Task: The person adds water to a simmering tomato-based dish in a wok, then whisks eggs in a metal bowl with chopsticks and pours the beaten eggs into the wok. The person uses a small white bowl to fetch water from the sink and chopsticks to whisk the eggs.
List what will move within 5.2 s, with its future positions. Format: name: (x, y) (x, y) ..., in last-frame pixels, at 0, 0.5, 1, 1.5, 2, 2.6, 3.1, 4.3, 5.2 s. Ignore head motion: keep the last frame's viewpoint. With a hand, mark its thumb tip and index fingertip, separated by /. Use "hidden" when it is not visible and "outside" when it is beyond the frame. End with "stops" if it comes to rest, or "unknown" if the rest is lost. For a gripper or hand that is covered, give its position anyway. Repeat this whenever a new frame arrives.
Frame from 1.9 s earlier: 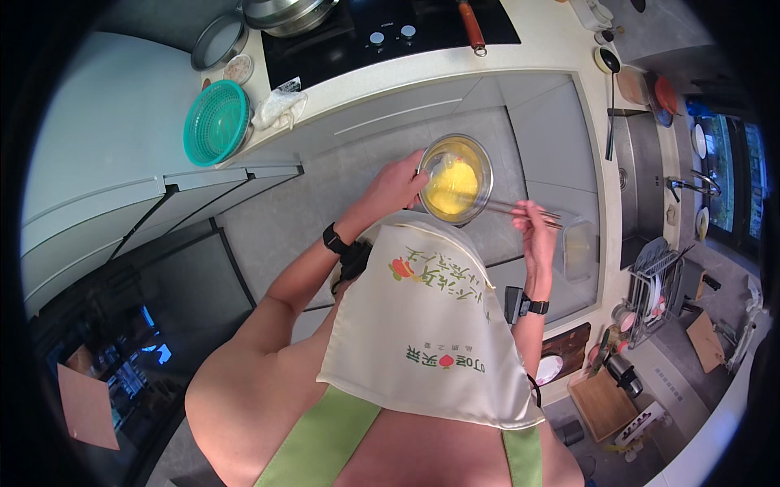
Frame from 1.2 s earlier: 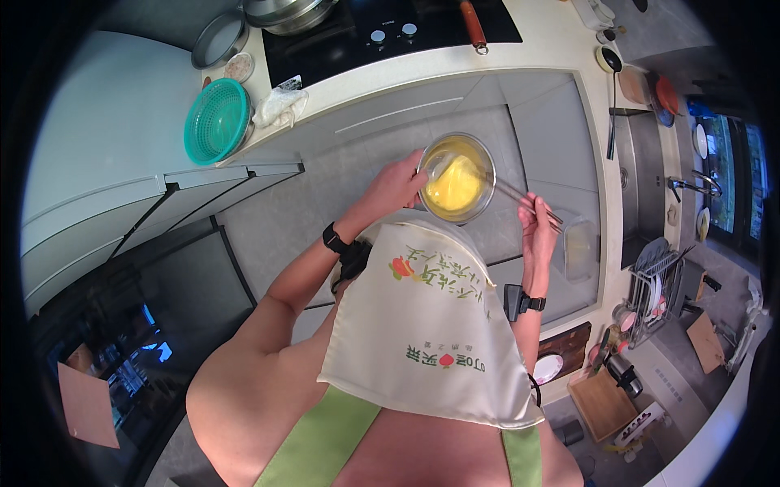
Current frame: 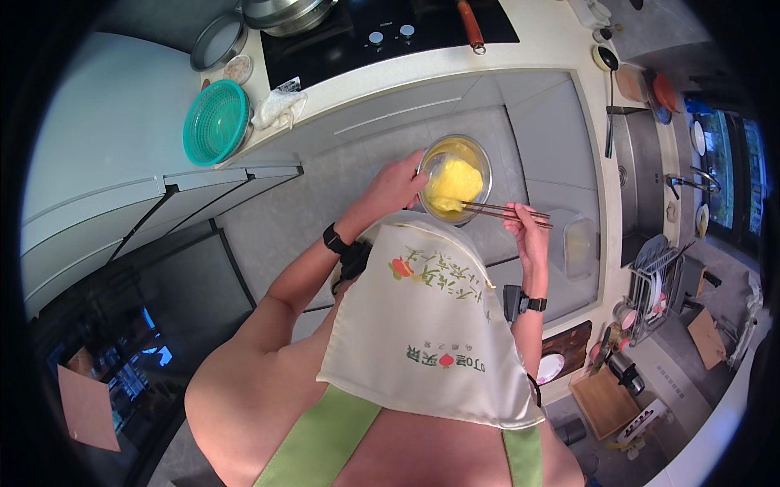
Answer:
pair of brown chopsticks: (505, 213) (508, 205) (514, 198) (503, 212) (508, 206) (503, 211) (514, 198) (509, 211) (504, 205)

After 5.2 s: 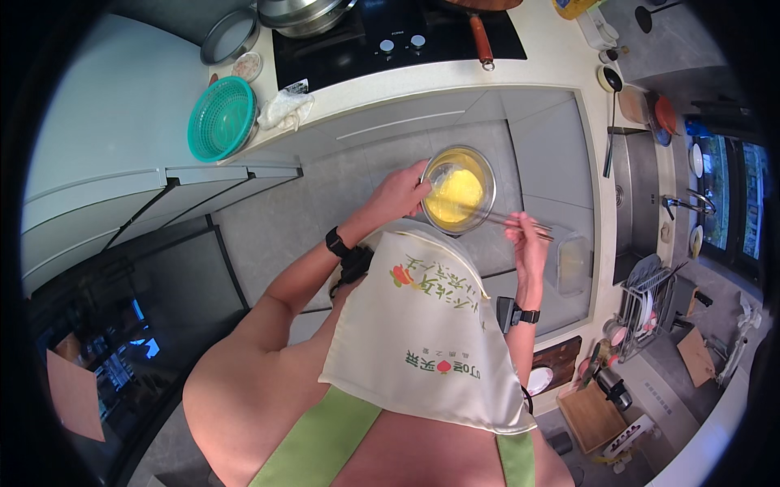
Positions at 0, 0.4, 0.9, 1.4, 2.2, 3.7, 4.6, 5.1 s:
pair of brown chopsticks: (502, 219) (502, 222) (517, 213) (509, 222) (513, 211) (505, 219) stops

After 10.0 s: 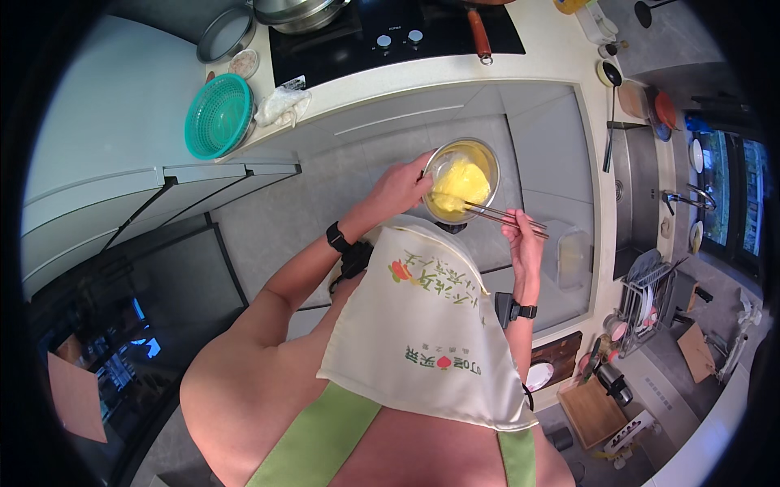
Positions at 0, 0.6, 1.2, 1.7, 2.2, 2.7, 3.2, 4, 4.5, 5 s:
metal mixing bowl: (462, 181) (461, 168) (462, 170) (463, 171) (458, 170) (460, 173) (460, 174) (464, 169) (459, 165) (456, 170)
pair of brown chopsticks: (503, 219) (512, 210) (517, 198) (505, 212) (506, 210) (517, 199) (503, 211) (518, 196) (508, 206) (510, 211)
right hand: (527, 210)/(517, 207) (526, 209)/(518, 205) (540, 207)/(532, 202) (519, 208)/(510, 204) (526, 209)/(520, 205) (539, 209)/(532, 202) (524, 206)/(515, 203) (542, 206)/(532, 200) (533, 205)/(524, 200) (529, 207)/(521, 205)

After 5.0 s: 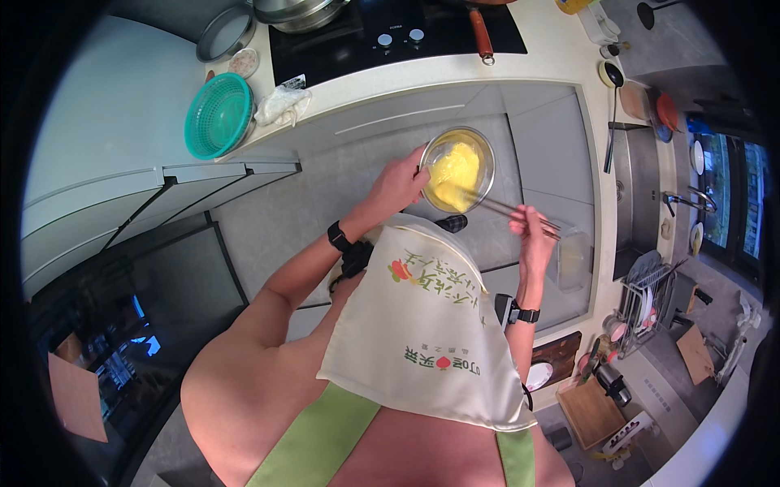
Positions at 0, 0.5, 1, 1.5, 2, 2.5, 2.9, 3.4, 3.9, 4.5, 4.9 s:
metal mixing bowl: (457, 170) (458, 177) (465, 188) (467, 192) (464, 186) (462, 182) (462, 185) (462, 182) (457, 180) (455, 189) (453, 189)
left hand: (427, 170)/(434, 150) (426, 176)/(432, 166) (430, 180)/(439, 175) (434, 184)/(445, 173) (430, 182)/(442, 166) (429, 179)/(438, 164) (429, 179)/(439, 168) (430, 179)/(440, 165) (427, 178)/(434, 164) (426, 179)/(434, 175) (425, 182)/(430, 181)

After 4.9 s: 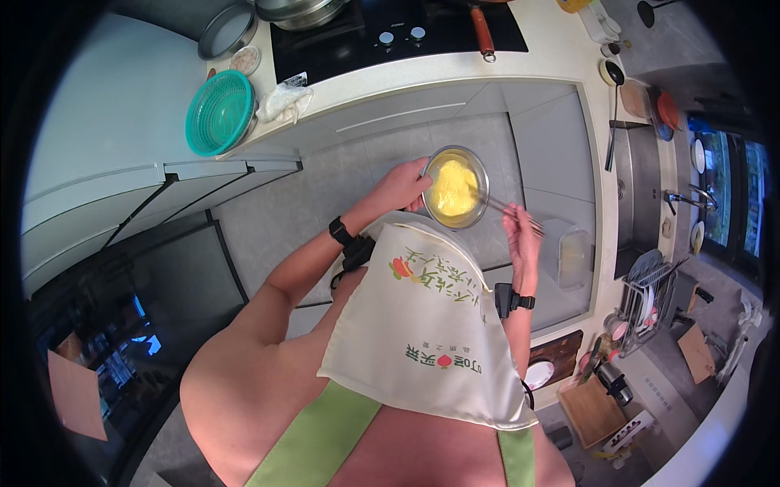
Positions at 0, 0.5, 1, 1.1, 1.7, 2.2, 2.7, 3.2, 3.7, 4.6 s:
left hand: (427, 179)/(432, 178) (428, 179)/(435, 173) (428, 180)/(437, 174) (428, 181)/(436, 174) (425, 177)/(435, 163) (428, 177)/(436, 166) (430, 179)/(442, 164) (428, 177)/(437, 164) (426, 177)/(436, 164) (429, 181)/(440, 170)
right hand: (519, 208)/(509, 206) (513, 211)/(504, 211) (524, 207)/(514, 204) (520, 206)/(511, 204) (532, 206)/(523, 203) (531, 204)/(522, 202) (524, 204)/(514, 203) (526, 208)/(517, 207) (532, 209)/(524, 208) (534, 205)/(526, 201)

